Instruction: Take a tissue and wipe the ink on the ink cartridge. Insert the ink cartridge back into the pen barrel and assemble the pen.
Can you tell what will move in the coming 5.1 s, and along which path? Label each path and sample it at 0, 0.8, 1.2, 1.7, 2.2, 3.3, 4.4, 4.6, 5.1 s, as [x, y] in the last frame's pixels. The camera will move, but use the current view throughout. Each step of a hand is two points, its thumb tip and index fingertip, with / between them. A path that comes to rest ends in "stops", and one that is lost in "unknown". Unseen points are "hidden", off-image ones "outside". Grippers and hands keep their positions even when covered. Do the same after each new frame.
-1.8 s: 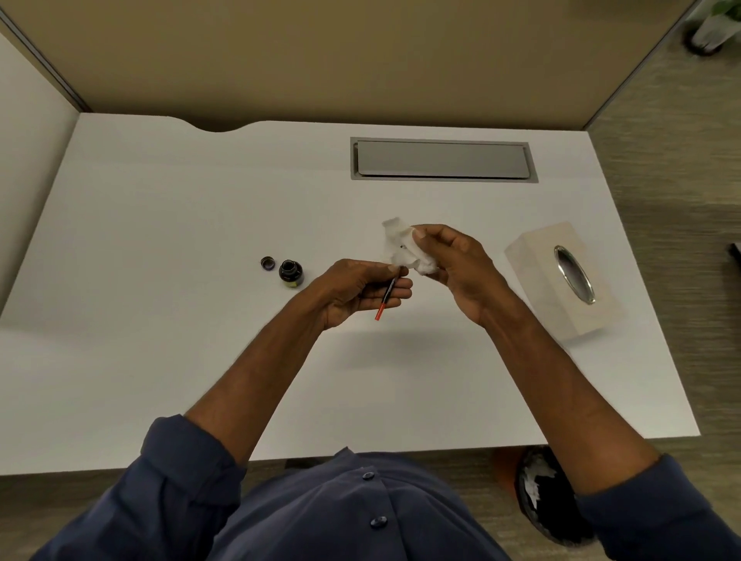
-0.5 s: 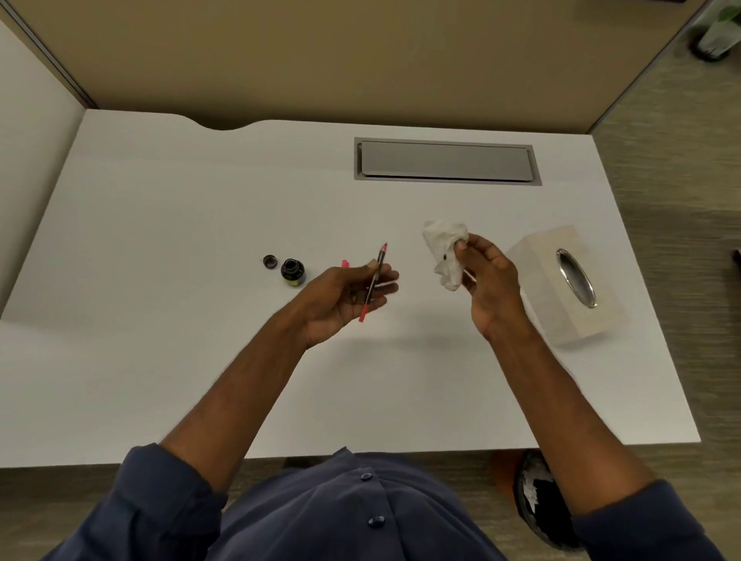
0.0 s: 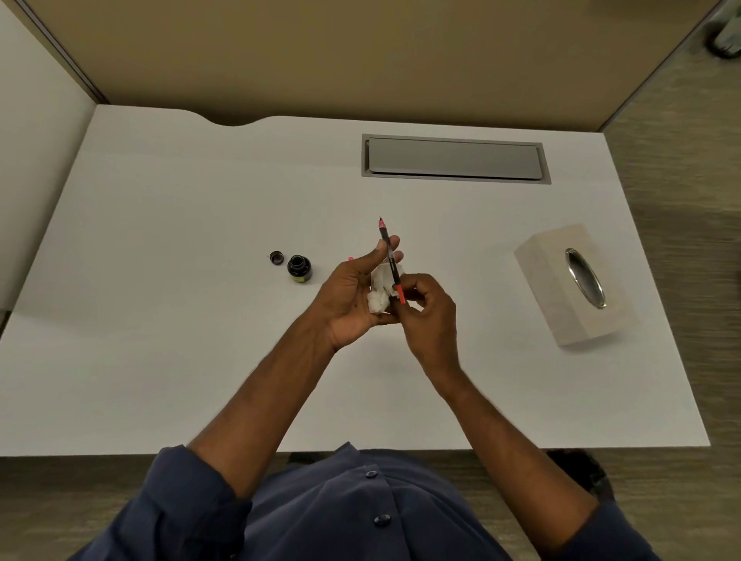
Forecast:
crumpled white tissue: [380, 290] [334, 295] [323, 298] [318, 292] [336, 283] [358, 293] [350, 298] [349, 301] [345, 302]
black and red ink cartridge with nib: [391, 260] [345, 260] [347, 261] [338, 252] [355, 242] [363, 242] [352, 265] stops
metallic pink pen barrel: hidden [378, 283] [378, 283] [398, 282] [417, 251] [398, 254] [383, 278] [384, 279] [395, 279]
left hand: [388, 246]/[404, 244] [336, 251]/[349, 248] [332, 256]/[341, 254] [328, 245]/[335, 250] [343, 239]/[351, 238] [367, 245]/[374, 243] [354, 263]/[358, 259] stops
right hand: [396, 296]/[394, 291] [399, 313]/[403, 307] [376, 298]/[386, 290] [415, 276]/[411, 275] [438, 252]/[438, 242] [425, 257]/[426, 254] [408, 286]/[412, 285] [404, 293]/[409, 287] [428, 271]/[419, 287]

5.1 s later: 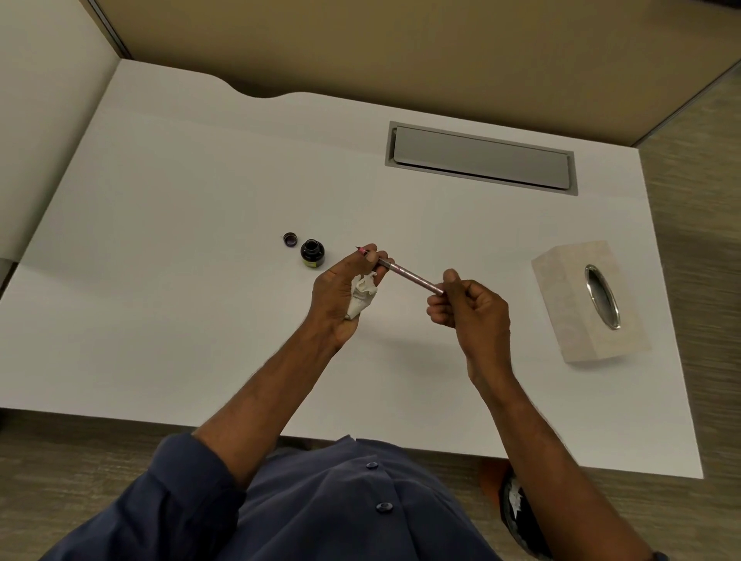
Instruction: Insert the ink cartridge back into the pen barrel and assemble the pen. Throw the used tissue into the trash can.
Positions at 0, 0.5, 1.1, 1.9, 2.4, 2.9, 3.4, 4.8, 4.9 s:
crumpled white tissue: [360, 295] [358, 297] [357, 303] [361, 300] [366, 297] [371, 295] [372, 295] [337, 308] [337, 309]
black and red ink cartridge with nib: [375, 258] [372, 259] [371, 264] [374, 261] [377, 258] [382, 258] [383, 259] [412, 264] [412, 263]
left hand: [372, 260]/[383, 254] [365, 260]/[377, 253] [366, 264]/[377, 257] [370, 262]/[382, 256] [378, 259]/[382, 254] [381, 258]/[388, 252] [386, 258]/[392, 254] [342, 286]/[353, 275] [341, 287]/[352, 274]
right hand: [450, 274]/[438, 289] [444, 283]/[444, 279] [427, 295]/[433, 283] [415, 296]/[428, 283] [411, 292]/[424, 290] [421, 289]/[429, 286] [422, 290]/[417, 302] [401, 296]/[414, 298] [401, 294]/[415, 297]

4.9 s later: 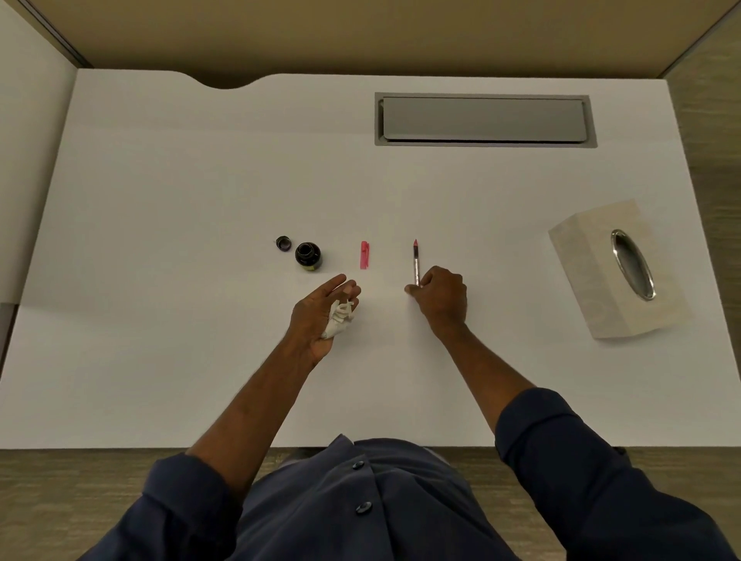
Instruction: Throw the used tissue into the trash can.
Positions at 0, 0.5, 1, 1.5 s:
crumpled white tissue: [338, 318] [352, 319] [412, 328] [488, 391]
left hand: [340, 293]/[350, 279] [352, 296]/[361, 282] [406, 298]/[419, 279] [492, 347]/[514, 361]
right hand: [407, 288]/[423, 288] [414, 278]/[430, 287] [412, 345]/[421, 308] [482, 408]/[492, 393]

